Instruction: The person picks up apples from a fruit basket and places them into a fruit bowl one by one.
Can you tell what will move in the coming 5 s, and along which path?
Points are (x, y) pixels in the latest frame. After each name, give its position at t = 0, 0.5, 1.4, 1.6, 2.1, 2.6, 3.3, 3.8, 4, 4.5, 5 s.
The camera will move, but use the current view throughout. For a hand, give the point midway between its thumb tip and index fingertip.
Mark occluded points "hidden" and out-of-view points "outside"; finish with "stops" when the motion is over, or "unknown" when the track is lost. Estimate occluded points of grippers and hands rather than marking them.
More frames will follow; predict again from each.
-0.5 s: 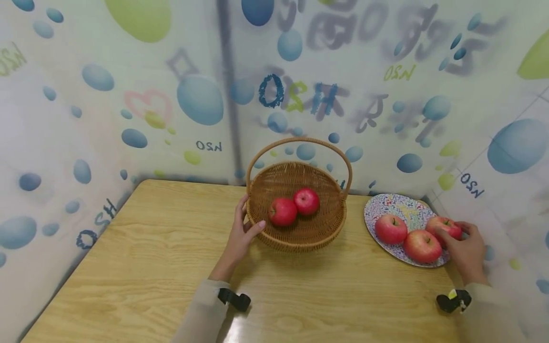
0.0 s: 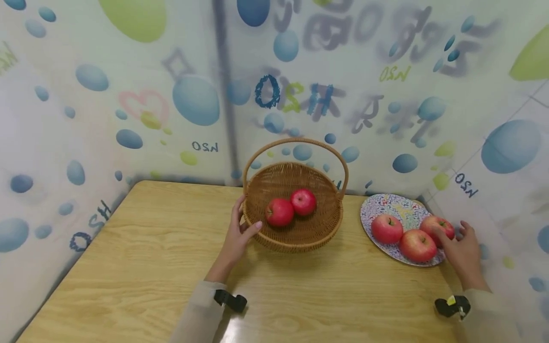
red apple: (303, 202) (303, 202) (303, 202) (303, 202) (303, 202) (301, 202) (299, 208) (300, 212) (301, 215) (302, 213) (306, 203)
right hand: (448, 223) (424, 203) (322, 191) (314, 188) (300, 189) (300, 192) (294, 202) (291, 209) (291, 206) (293, 208) (296, 201)

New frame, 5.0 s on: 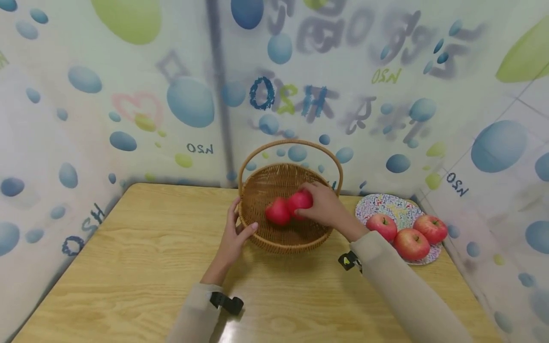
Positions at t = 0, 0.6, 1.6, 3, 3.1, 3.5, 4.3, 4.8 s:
red apple: (301, 203) (308, 209) (362, 199) (374, 202) stops
right hand: (292, 201) (301, 206) (357, 199) (369, 200) (369, 200) (368, 202) (369, 187) (336, 183)

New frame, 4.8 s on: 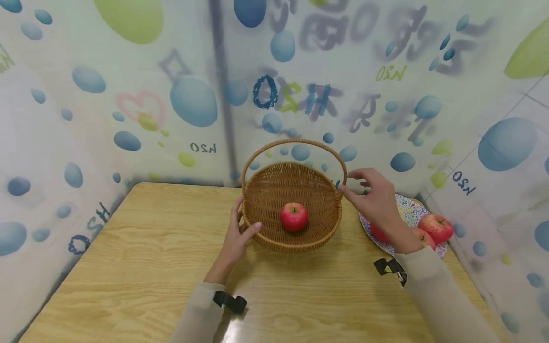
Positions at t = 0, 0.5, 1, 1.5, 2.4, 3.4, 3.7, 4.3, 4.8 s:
red apple: (294, 217) (294, 217) (294, 217) (292, 217) (292, 210) (325, 206) (347, 206) (385, 197) (405, 192)
right hand: (340, 182) (302, 201) (290, 210) (284, 211) (285, 208) (318, 203) (341, 205) (379, 193) (399, 184)

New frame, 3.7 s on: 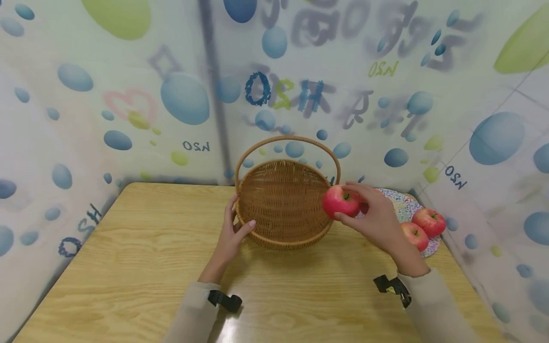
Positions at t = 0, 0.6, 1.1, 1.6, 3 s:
red apple: (341, 203) (379, 193) (399, 188) (402, 199) (398, 206)
right hand: (335, 201) (373, 189) (393, 180) (395, 191) (387, 199)

